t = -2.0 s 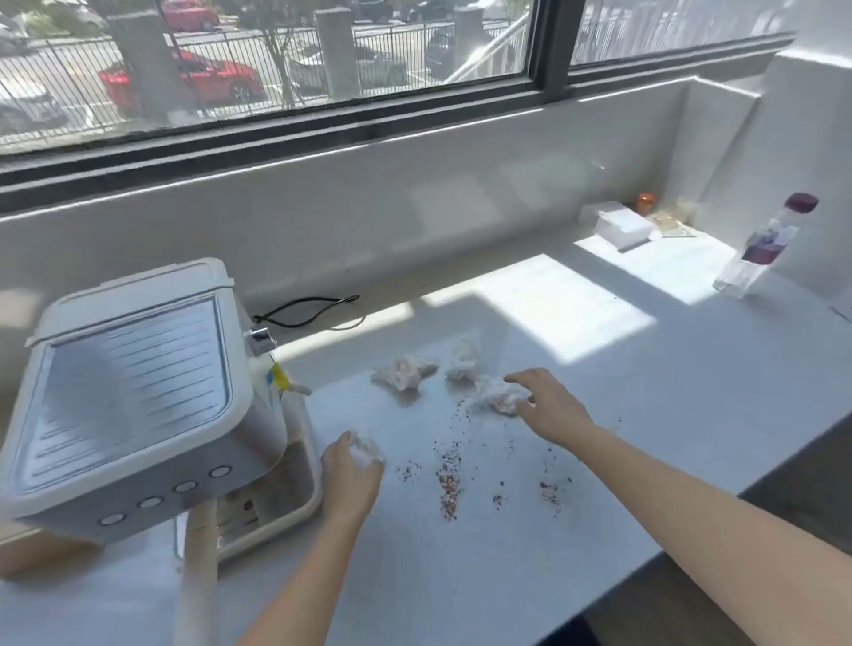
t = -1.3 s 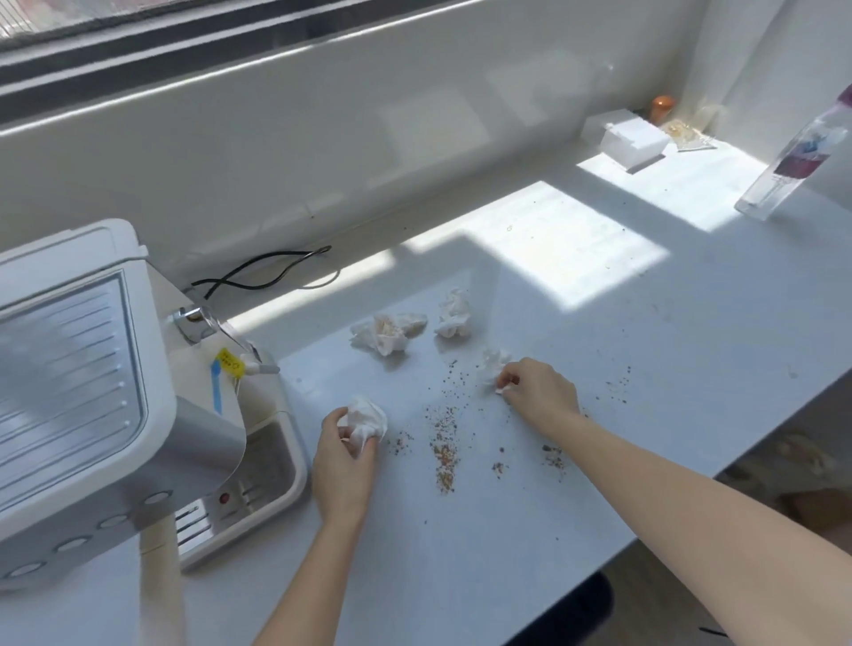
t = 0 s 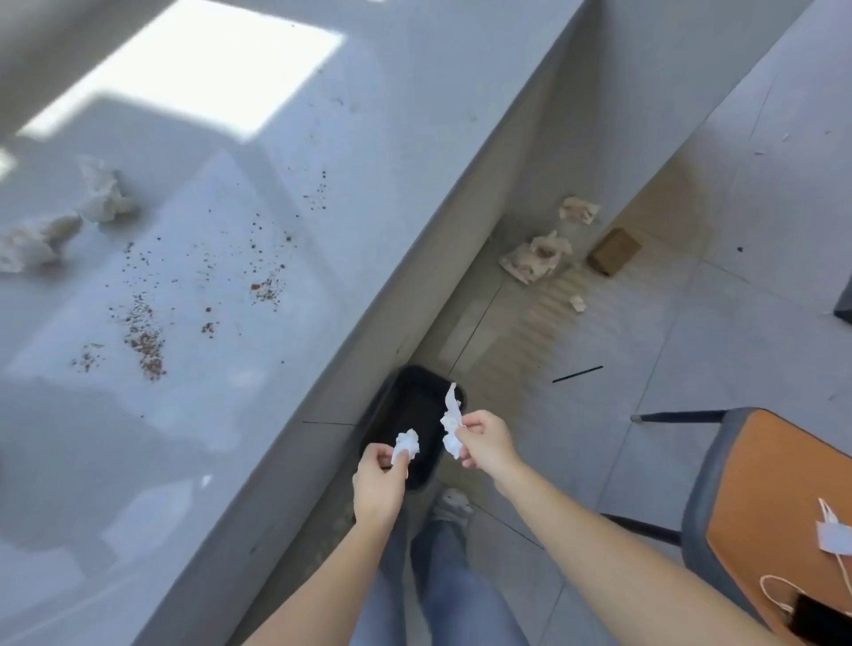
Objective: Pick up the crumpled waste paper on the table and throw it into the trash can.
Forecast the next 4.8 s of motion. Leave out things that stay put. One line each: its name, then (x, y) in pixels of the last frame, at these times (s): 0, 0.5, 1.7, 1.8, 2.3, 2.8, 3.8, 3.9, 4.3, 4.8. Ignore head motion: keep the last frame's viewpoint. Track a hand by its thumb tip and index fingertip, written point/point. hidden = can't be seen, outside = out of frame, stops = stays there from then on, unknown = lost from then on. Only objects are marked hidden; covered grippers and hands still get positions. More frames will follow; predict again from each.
crumpled white paper ball: (453, 424) (418, 440) (418, 440) (418, 440) (418, 440) (418, 440) (418, 440) (418, 440) hidden hidden
larger stained crumpled paper: (33, 244) (33, 244) (33, 244) (33, 244) (33, 244) (51, 256) (314, 361) (349, 382) (401, 443) (392, 415)
crumpled white paper ball: (102, 190) (102, 190) (102, 190) (102, 190) (102, 190) (97, 233) (339, 339) (371, 360) (446, 413) (413, 389)
left hand: (402, 455)/(399, 463) (402, 435)/(387, 416) (197, 304)/(109, 253) (140, 298)/(59, 252) (16, 242)/outside (28, 271)/(14, 243) (290, 366)/(309, 360) (336, 385)/(351, 379) (394, 451)/(397, 453) (392, 422)/(369, 420)
right hand: (460, 432)/(457, 426) (448, 424)/(458, 406) (228, 263)/(207, 191) (185, 255)/(162, 185) (90, 207)/(72, 169) (105, 230)/(98, 233) (348, 337)/(324, 343) (379, 352)/(363, 361) (472, 406)/(449, 410) (430, 405)/(424, 381)

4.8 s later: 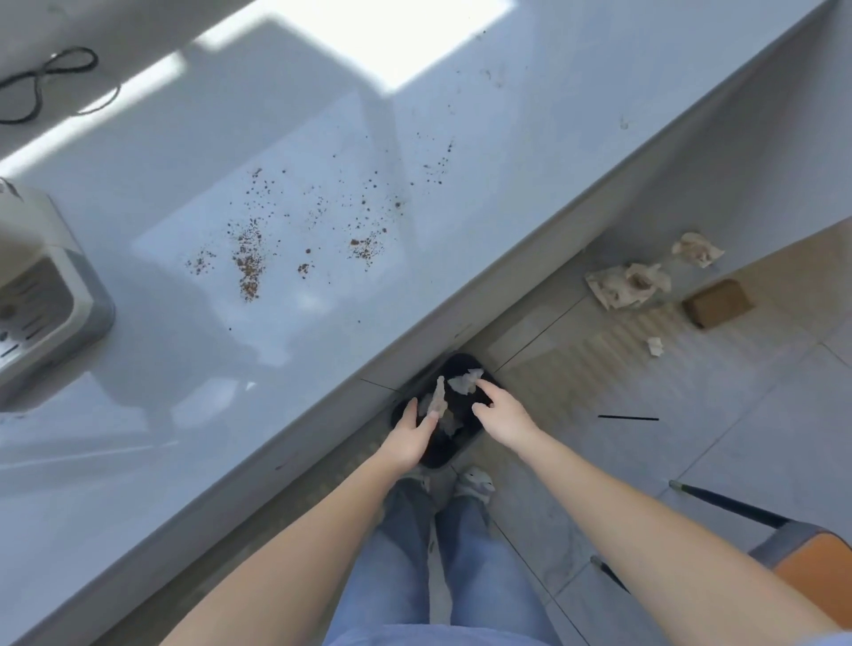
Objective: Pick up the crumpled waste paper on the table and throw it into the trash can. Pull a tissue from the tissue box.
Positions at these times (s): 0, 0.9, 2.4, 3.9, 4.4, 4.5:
left hand: (436, 408)/(414, 396) (441, 351)/(405, 287) outside outside outside outside
right hand: (477, 404)/(477, 378) (463, 311)/(477, 249) outside outside outside outside

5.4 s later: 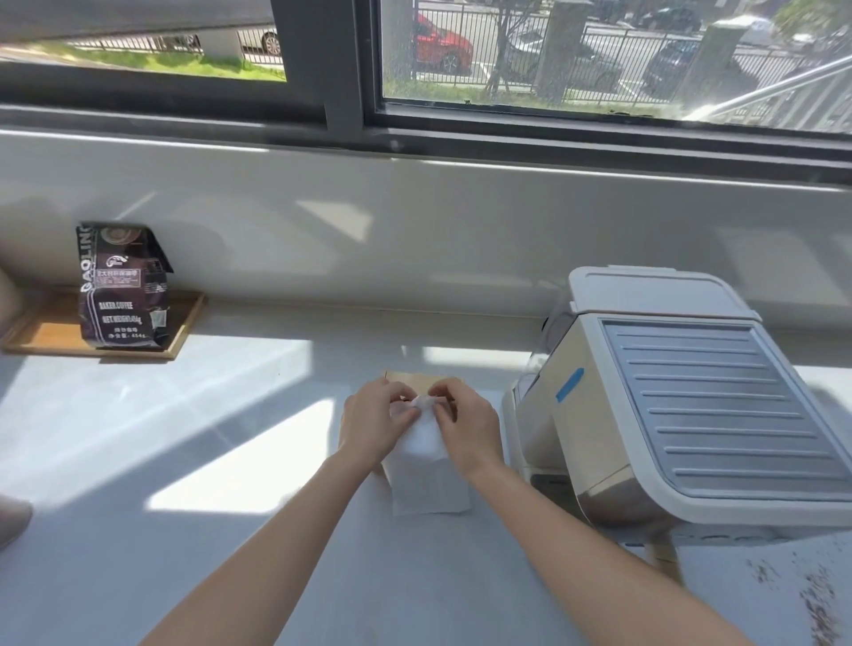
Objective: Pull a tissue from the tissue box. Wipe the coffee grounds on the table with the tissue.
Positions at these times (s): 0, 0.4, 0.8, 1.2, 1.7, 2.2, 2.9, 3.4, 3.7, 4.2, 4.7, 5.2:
white tissue sheets: (426, 459) (422, 434) (419, 399) (429, 490) (418, 461) (423, 436) (417, 467) outside outside outside outside outside
left hand: (415, 406)/(413, 396) (409, 377)/(410, 380) (413, 332)/(417, 336) (393, 450)/(386, 454) (401, 420)/(396, 379) (406, 383)/(405, 383) (420, 376)/(415, 350) (546, 618)/(544, 568) outside outside outside outside
right hand: (437, 406)/(428, 396) (442, 378)/(427, 352) (453, 322)/(443, 301) (431, 424)/(431, 398) (438, 418)/(434, 409) (447, 386)/(427, 374) (463, 384)/(474, 360) (602, 576)/(597, 501) outside outside outside outside

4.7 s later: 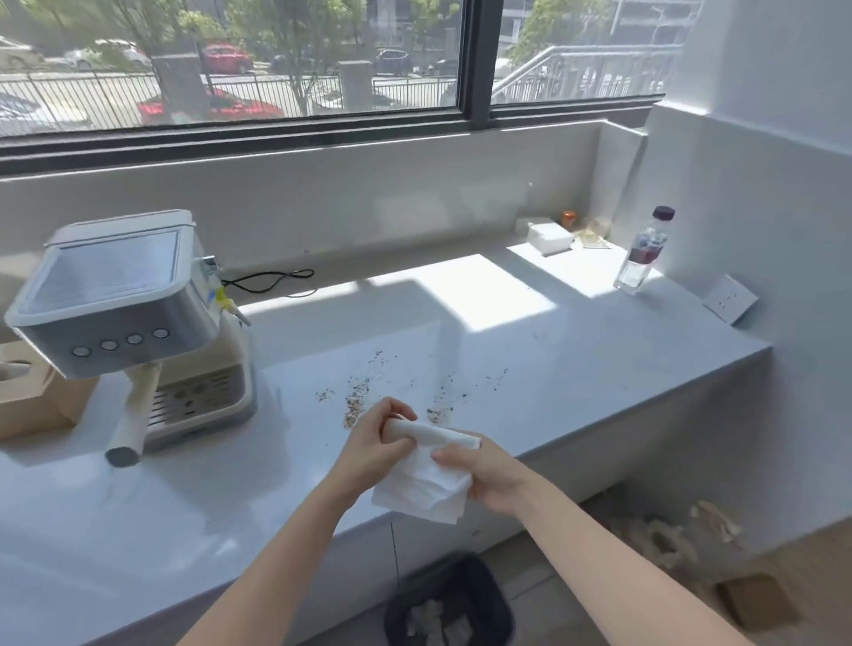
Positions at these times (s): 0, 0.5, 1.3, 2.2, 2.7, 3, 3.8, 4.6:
white tissue sheets: (426, 470) (486, 414) (492, 358) (508, 345) (438, 385) (465, 384) (421, 340) (453, 338)
left hand: (402, 446)/(414, 424) (465, 392)/(476, 373) (334, 454)/(301, 442) (335, 455)/(303, 442) (335, 453)/(304, 441) (335, 454)/(304, 441) (334, 453)/(303, 438) (335, 446)/(304, 434)
right hand: (433, 456)/(416, 438) (485, 394)/(472, 398) (490, 379)/(482, 356) (524, 356)/(513, 345) (433, 389)/(444, 395) (464, 385)/(471, 394) (422, 338)/(430, 346) (452, 338)/(458, 346)

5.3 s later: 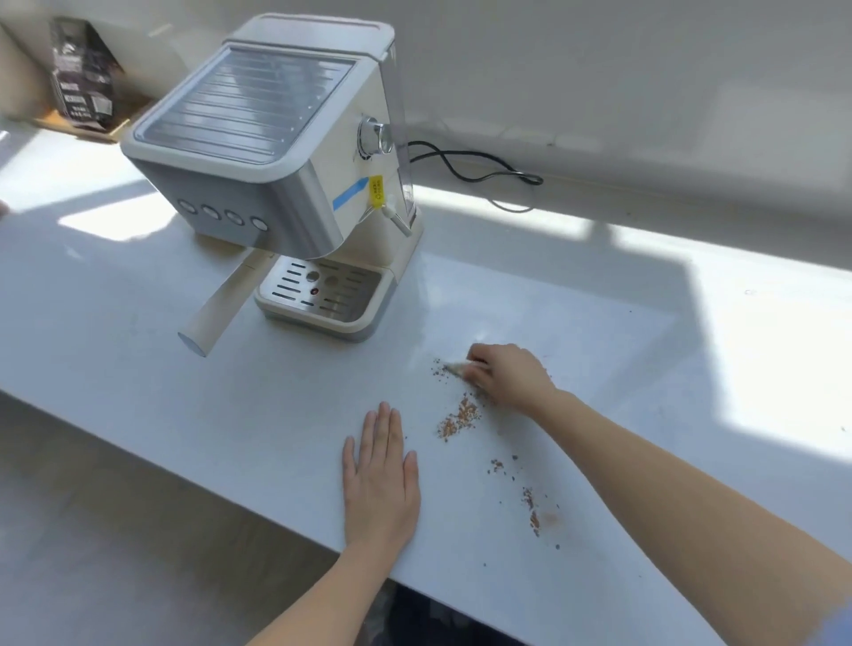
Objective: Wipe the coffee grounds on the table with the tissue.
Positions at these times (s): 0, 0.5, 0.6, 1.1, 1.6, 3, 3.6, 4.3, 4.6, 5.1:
white tissue sheets: (461, 369) (548, 398) (564, 391) (472, 316) (418, 409) (434, 422) (482, 480) (479, 366) (482, 451) (544, 378)
right hand: (466, 366)/(479, 371) (550, 378)/(547, 399) (570, 372)/(567, 386) (485, 311)/(482, 319) (428, 411)/(425, 420) (419, 456)/(423, 467) (497, 486)/(495, 496) (487, 364)/(502, 378) (494, 465)/(487, 469) (546, 375)/(554, 399)

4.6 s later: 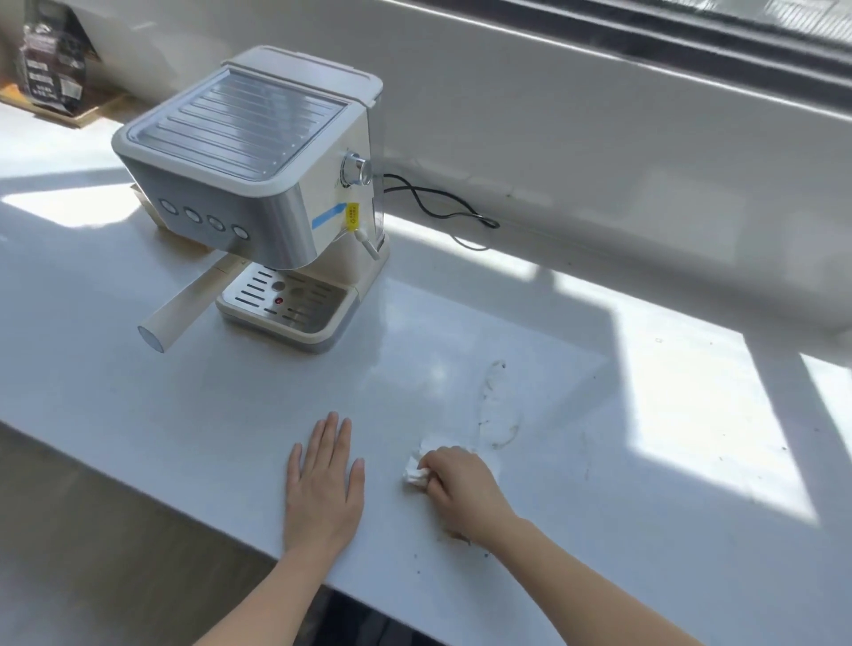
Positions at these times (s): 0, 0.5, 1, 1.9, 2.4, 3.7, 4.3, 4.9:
white tissue sheets: (425, 464) (485, 399) (455, 421) (425, 428) (498, 340) (543, 423) (566, 483) (386, 516)
right hand: (435, 477)/(428, 481) (487, 396)/(492, 418) (464, 430)/(465, 434) (432, 439)/(431, 440) (502, 344)/(501, 352) (553, 408)/(550, 417) (564, 460)/(560, 475) (380, 503)/(382, 503)

